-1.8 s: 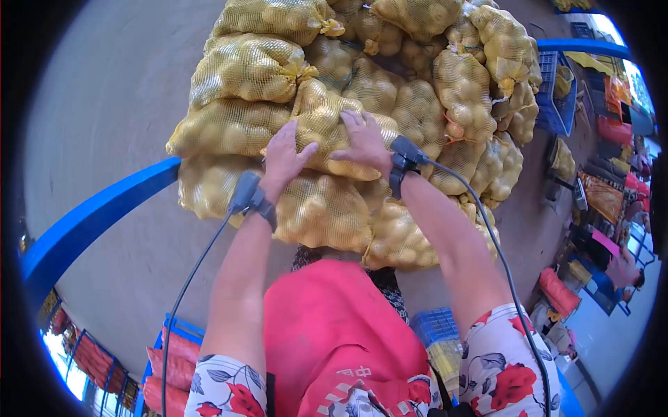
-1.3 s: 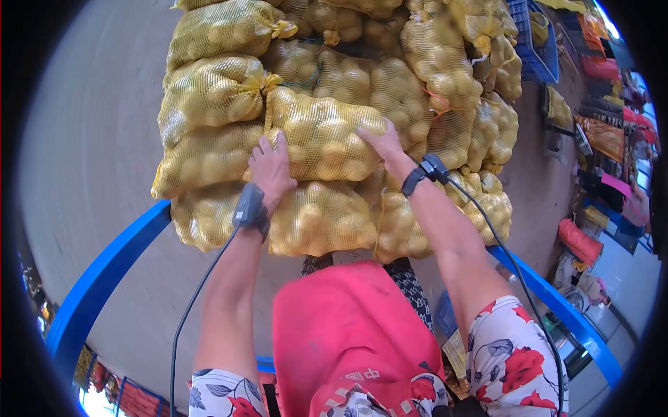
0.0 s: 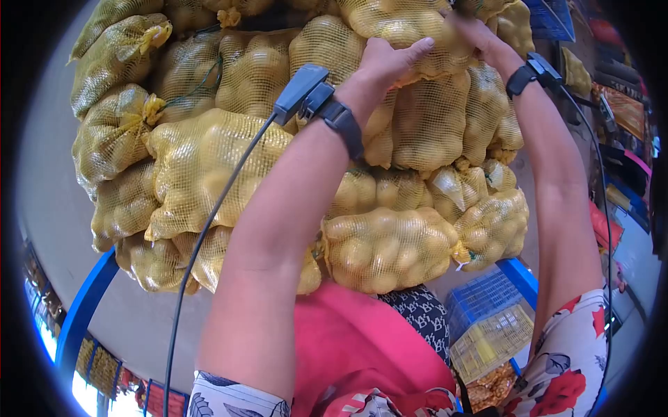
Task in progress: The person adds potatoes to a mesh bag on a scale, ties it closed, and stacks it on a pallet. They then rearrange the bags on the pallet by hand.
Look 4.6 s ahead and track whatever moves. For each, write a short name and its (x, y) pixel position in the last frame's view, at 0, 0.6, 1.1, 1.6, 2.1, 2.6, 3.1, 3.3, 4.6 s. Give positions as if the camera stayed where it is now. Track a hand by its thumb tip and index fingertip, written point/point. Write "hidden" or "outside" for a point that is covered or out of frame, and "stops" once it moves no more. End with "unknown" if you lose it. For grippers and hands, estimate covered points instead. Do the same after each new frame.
yellow mesh bag of potatoes: (407, 31) (239, 45) (198, 78) (190, 95) (186, 90) (204, 93) stops
left hand: (424, 50)/(404, 48) (157, 18)/outside (160, 104)/(162, 74) (168, 133)/(146, 101) (159, 159)/(140, 117) (266, 412)/(267, 413) (155, 393)/(154, 387) (129, 390)/(126, 383) unknown
right hand: (441, 16)/(445, 29) (196, 220)/(233, 246) (223, 70)/(255, 32) (213, 112)/(267, 66) (229, 119)/(277, 69) outside outside outside unknown

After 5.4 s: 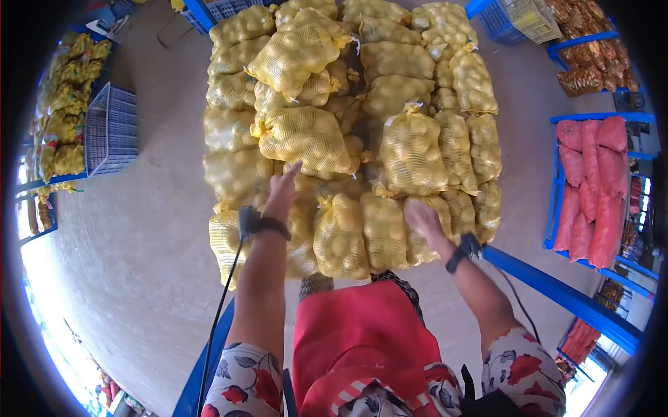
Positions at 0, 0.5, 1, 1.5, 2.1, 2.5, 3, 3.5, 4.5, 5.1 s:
yellow mesh bag of potatoes: (308, 139) (303, 140) (306, 158) (367, 148) stops
yellow mesh bag of potatoes: (295, 57) (295, 57) (295, 57) (295, 57) (295, 57) (301, 58) (306, 78) (320, 132) (317, 165) (316, 162)
left hand: (299, 162)/(284, 175) (299, 148)/(299, 148) (285, 169)/(293, 166) (356, 162)/(348, 155) (353, 172)/(345, 153) (304, 46)/(281, 17) (313, 105)/(315, 90) (300, 149)/(297, 161) (310, 199)/(305, 195) (307, 190)/(276, 174)
right hand: (411, 209)/(409, 213) (309, 112)/(313, 114) (323, 165)/(335, 157) (376, 173)/(388, 164) (364, 155)/(375, 137) (360, 156)/(372, 137) (360, 155)/(371, 137) (326, 107)/(347, 83) (332, 133)/(329, 119) (306, 157)/(315, 131)

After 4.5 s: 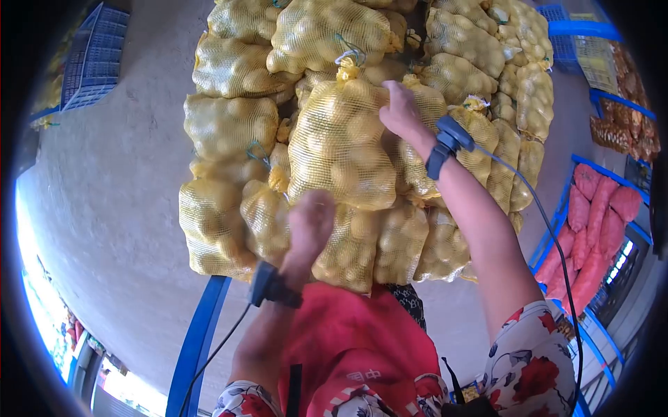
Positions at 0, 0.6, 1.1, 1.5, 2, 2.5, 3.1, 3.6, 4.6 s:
yellow mesh bag of potatoes: (339, 141) (344, 140) (354, 140) stops
yellow mesh bag of potatoes: (329, 36) (329, 36) (329, 36) (329, 36) (329, 36) (329, 36) (329, 36) (329, 36) (292, 31)
left hand: (331, 202)/(326, 194) (326, 181)/(285, 148) (310, 259)/(291, 225) (250, 400)/(244, 391) (172, 414)/(168, 405) (112, 373)/(111, 365) (34, 253)/(37, 239) (173, 25)/(182, 30) outside/(297, 10)
right hand: (379, 109)/(380, 87) (339, 137)/(361, 101) (336, 230)/(350, 203) (360, 391)/(360, 385) outside outside outside (174, 219)/(187, 217) outside

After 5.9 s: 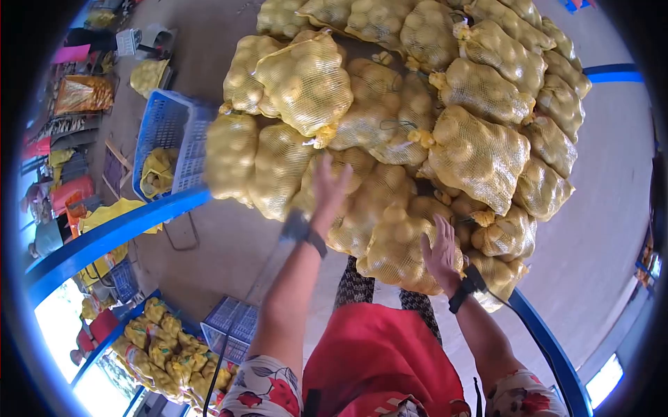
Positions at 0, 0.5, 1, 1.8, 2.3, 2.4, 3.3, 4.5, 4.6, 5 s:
yellow mesh bag of potatoes: (478, 156) (478, 156) (478, 156) (478, 156) (478, 156) (478, 156) (473, 144) (474, 152) stops
yellow mesh bag of potatoes: (407, 250) (418, 264) stops
yellow mesh bag of potatoes: (305, 83) (306, 85) (272, 172) (461, 219) (457, 221) (459, 224) (456, 218) (450, 215) stops
left hand: (353, 170)/(337, 162) (338, 119)/(334, 123) (220, 231)/(219, 223) (413, 234)/(412, 231) (475, 223)/(478, 196) (478, 230)/(477, 202) (481, 221)/(483, 194) (525, 128)/(532, 111) (525, 132)/(532, 115) (538, 139)/(542, 109)
right hand: (425, 238)/(438, 217) (380, 242)/(381, 225) (375, 180)/(356, 182) (495, 261)/(496, 247) (488, 218)/(500, 204) (487, 224)/(497, 207) (498, 166)/(506, 149) (543, 173)/(547, 167) stops

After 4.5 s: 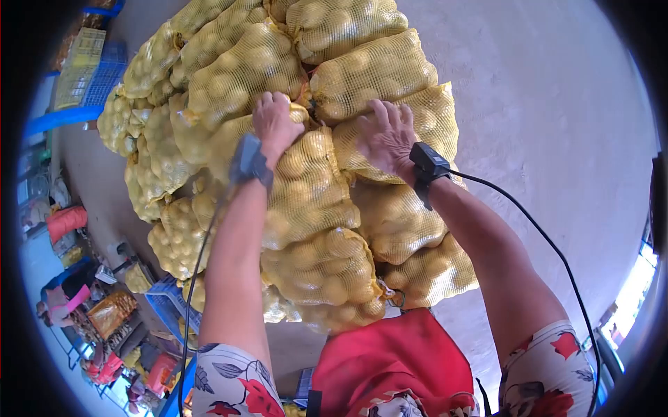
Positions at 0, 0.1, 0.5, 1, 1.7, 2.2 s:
left hand: (301, 121)/(282, 100) (304, 125)/(287, 103) (309, 124)/(276, 93) (275, 124)/(235, 97) (319, 403)/(314, 398) (301, 406)/(302, 402)
right hand: (362, 140)/(366, 121) (360, 141)/(363, 122) (359, 141)/(362, 121) (358, 140)/(362, 121) (276, 252)/(267, 226) (310, 322)/(294, 309)

